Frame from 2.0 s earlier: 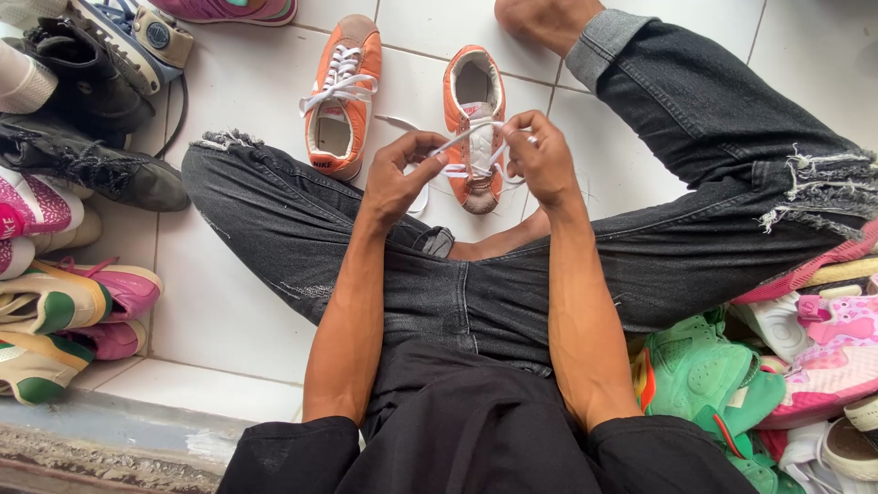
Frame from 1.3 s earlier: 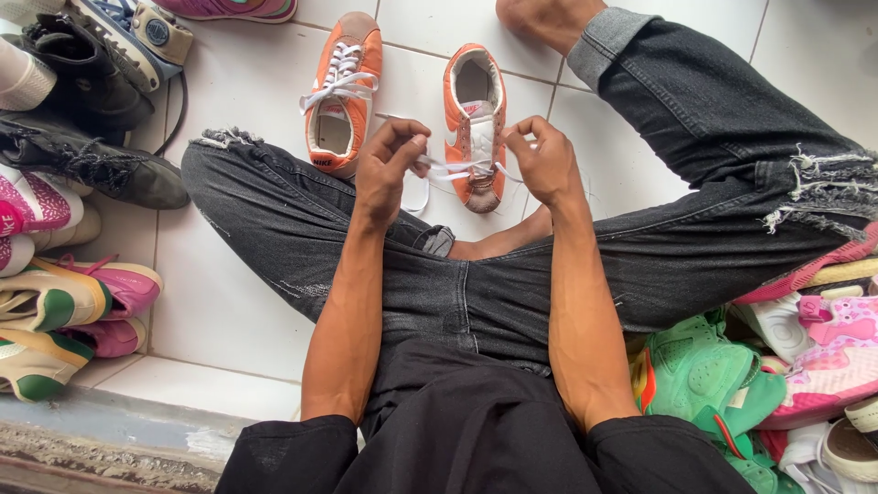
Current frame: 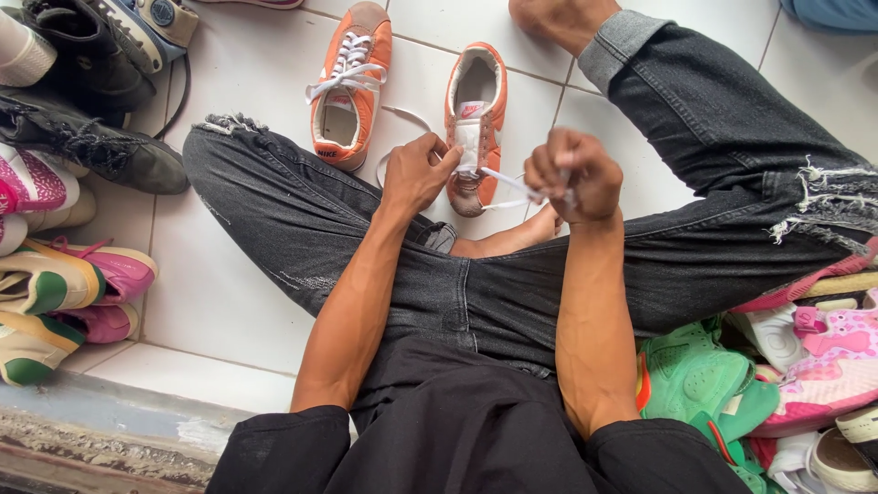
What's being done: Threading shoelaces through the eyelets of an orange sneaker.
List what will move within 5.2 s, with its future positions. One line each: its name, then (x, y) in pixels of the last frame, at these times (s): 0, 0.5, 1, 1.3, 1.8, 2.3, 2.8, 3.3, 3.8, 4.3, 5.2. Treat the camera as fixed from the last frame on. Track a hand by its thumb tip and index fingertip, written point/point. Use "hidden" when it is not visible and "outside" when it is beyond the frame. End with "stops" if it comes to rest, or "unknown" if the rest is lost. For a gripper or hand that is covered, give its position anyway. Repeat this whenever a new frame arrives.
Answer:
white shoelace: (491, 174) (471, 176) (490, 170) (468, 177) (459, 179) (458, 177) (483, 174) (465, 171) (434, 145) (431, 136) (424, 164)
left hand: (458, 152)/(445, 159) (456, 152)/(447, 158) (448, 149)/(443, 154) (450, 149)/(444, 157) (440, 164)/(436, 167) (436, 157)/(432, 160) (476, 173)/(484, 162) (466, 151)/(473, 151) (312, 102)/(303, 89) (464, 148)/(463, 147) (496, 192)/(499, 193)
right hand: (566, 161)/(566, 174) (485, 178)/(495, 187) (535, 133)/(541, 155) (485, 170)/(507, 162) (475, 187)/(478, 199) (471, 183)/(479, 201) (480, 156)/(478, 172) (473, 173)/(462, 152) (477, 176)/(472, 186) (471, 174)/(465, 175) (468, 170)/(462, 158)

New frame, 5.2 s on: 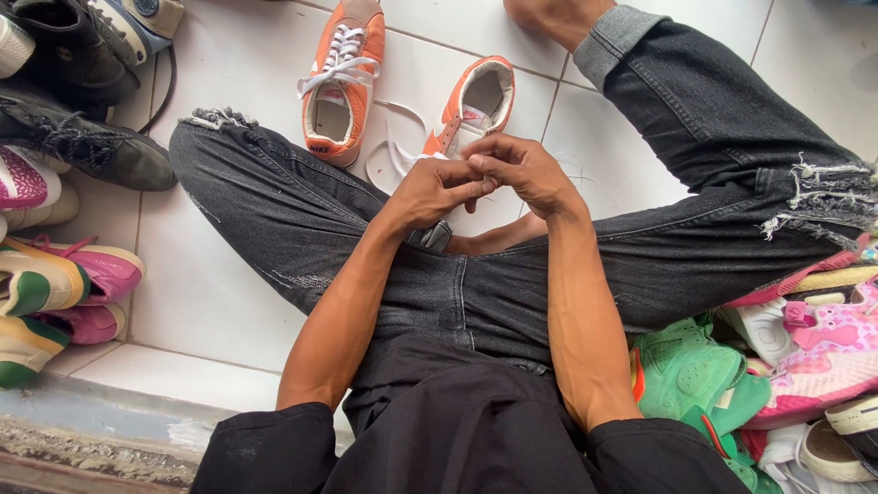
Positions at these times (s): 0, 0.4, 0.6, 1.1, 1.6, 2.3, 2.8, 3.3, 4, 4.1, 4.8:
white shoelace: (417, 159) (452, 160) (466, 154) (482, 146) (470, 147) (451, 173) (445, 173) (446, 172) (445, 169) (444, 166) (439, 164)
left hand: (490, 188)/(493, 188) (493, 192)/(501, 192) (494, 193)/(502, 197) (482, 172)/(495, 163) (468, 143)/(471, 139) (426, 142)/(431, 135) (425, 149)/(432, 142) (434, 157)/(441, 146) stops
right hand: (462, 165)/(455, 153) (477, 160)/(477, 126) (488, 148)/(494, 105) (509, 129)/(513, 115) (477, 143)/(479, 127) (469, 155)/(461, 152) (457, 161)/(451, 156) (458, 161)/(443, 155) (447, 157)/(447, 171) stops

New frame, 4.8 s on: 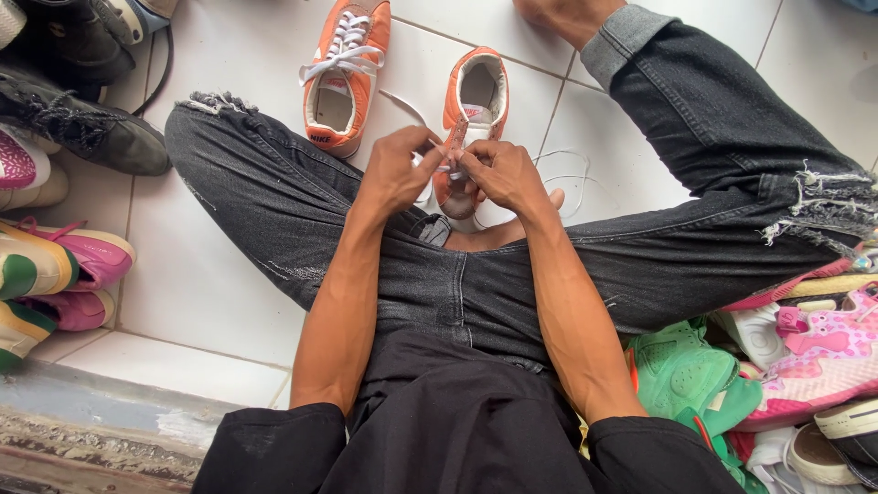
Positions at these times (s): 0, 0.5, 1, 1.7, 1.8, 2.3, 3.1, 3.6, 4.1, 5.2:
white shoelace: (446, 162) (435, 157) (435, 158) (456, 171) (461, 170) (462, 168) (428, 150) (415, 142) (451, 169) (457, 169)
left hand: (442, 151)/(442, 147) (442, 146)/(427, 135) (429, 135)/(429, 138) (452, 158)/(444, 160) (451, 164)/(439, 162) (446, 162)/(438, 159) (390, 114)/(385, 110) (356, 92)/(362, 88) (447, 162)/(446, 152) (458, 162)/(445, 157)
right hand: (458, 155)/(455, 168) (459, 157)/(456, 171) (456, 155)/(458, 172) (469, 172)/(462, 174) (481, 173)/(476, 180) (468, 152)/(483, 187) (477, 149)/(492, 173) (477, 150)/(491, 175) (465, 166)/(465, 172) (467, 160)/(461, 162)

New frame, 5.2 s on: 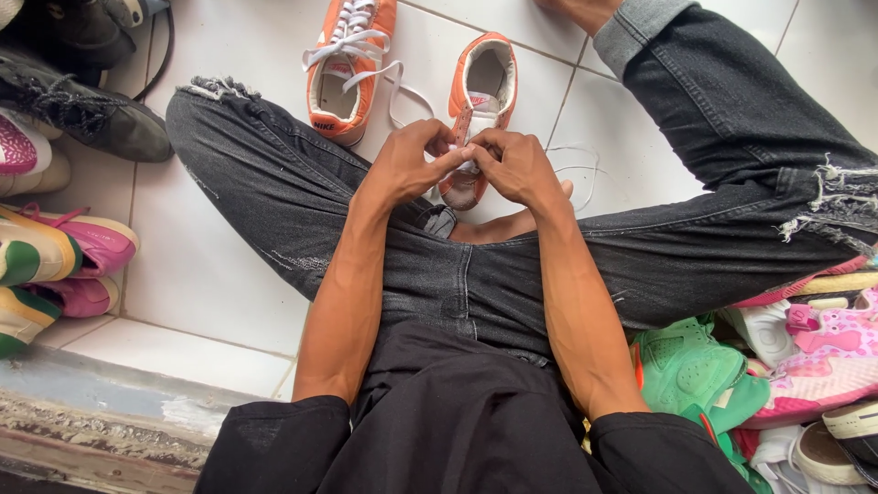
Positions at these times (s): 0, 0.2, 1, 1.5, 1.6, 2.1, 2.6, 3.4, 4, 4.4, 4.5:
orange sneaker: (477, 117) (476, 116) (476, 118) (476, 118) (475, 117) (474, 116) (482, 83) (482, 114) stops
white shoelace: (464, 159) (460, 162) (461, 161) (460, 160) (459, 159) (457, 155) (450, 144) (503, 123) (513, 131) (504, 126) (474, 118)
left hand: (465, 152)/(452, 146) (452, 148)/(451, 147) (444, 141)/(444, 146) (439, 135)/(439, 144) (439, 134)/(437, 139) (448, 171)/(440, 171) (522, 136)/(530, 117) (461, 143)/(467, 146) (464, 150)/(477, 133) (462, 147)/(459, 152) (426, 115)/(424, 136)
right hand: (474, 149)/(467, 151) (469, 154)/(467, 154) (473, 149)/(469, 154) (473, 149)/(471, 156) (473, 149)/(469, 154) (477, 139)/(478, 145) (461, 145)/(463, 140) (547, 85)/(527, 94) (638, 86)/(598, 87) (591, 77)/(559, 87) (590, 76)/(560, 84)

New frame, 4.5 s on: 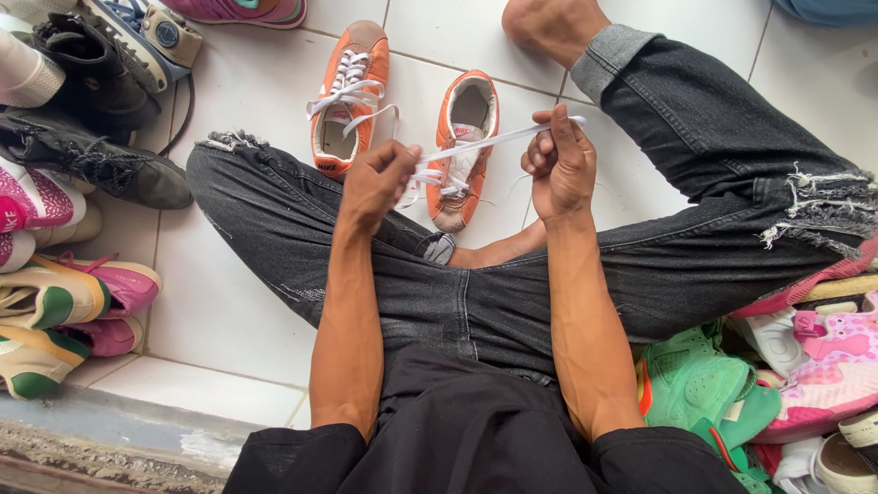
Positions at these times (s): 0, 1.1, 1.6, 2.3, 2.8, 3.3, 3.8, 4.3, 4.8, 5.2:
white shoelace: (460, 150) (423, 180) (466, 183) (460, 187) (460, 188) (458, 185) (463, 186) (462, 182) (470, 163) (487, 172)
left hand: (416, 150)/(416, 169) (366, 123)/(385, 124) (471, 172)/(477, 164) (450, 171)/(457, 166) (451, 177)/(460, 175) (452, 172)/(464, 170) (457, 179)/(471, 178) (454, 175)/(467, 169) (446, 166)/(457, 160) (449, 169)/(462, 162)
right hand: (562, 105)/(537, 115) (434, 198)/(438, 212) (469, 155)/(466, 155) (483, 171)/(489, 180) (477, 180)/(487, 184) (473, 180)/(483, 183) (470, 177)/(481, 180) (486, 176)/(487, 180) (514, 136)/(508, 142) (574, 113)/(567, 120)

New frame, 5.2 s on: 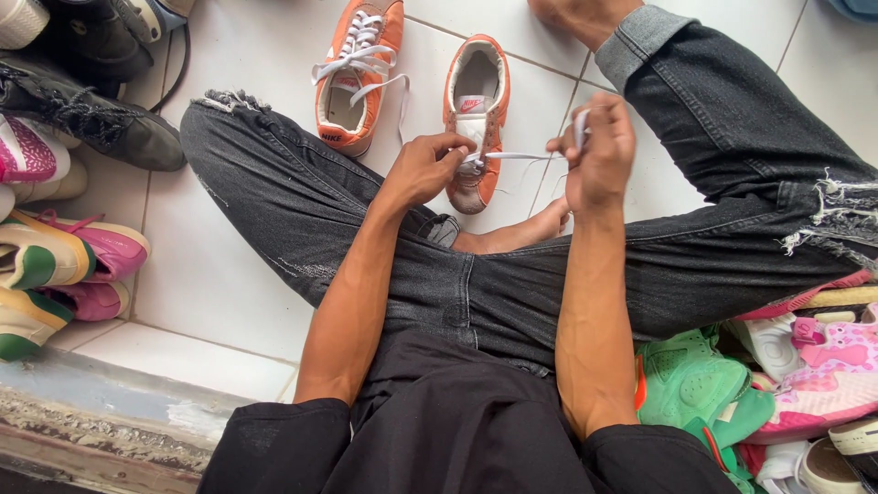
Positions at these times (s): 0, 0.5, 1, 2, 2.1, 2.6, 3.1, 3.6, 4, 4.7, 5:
white shoelace: (502, 156) (475, 163) (499, 156) (488, 163) (491, 161) (480, 164) (473, 165) (471, 146) (498, 161) (451, 134) (461, 154)
left hand: (462, 150)/(475, 144) (464, 149)/(479, 143) (464, 150)/(476, 144) (464, 147)/(474, 141) (459, 145)/(470, 139) (457, 153)/(460, 144) (453, 151)/(445, 154) (445, 127)/(440, 130) (487, 159)/(491, 139) (396, 96)/(409, 84) (431, 122)/(450, 120)
right hand: (600, 100)/(592, 107) (490, 159)/(494, 169) (566, 133)/(566, 153) (501, 168)/(505, 181) (524, 169)/(525, 185) (497, 160)/(513, 163) (492, 166)/(505, 171) (496, 145)/(503, 150) (498, 141)/(499, 157) (496, 160)/(493, 162) (492, 173)/(485, 147)

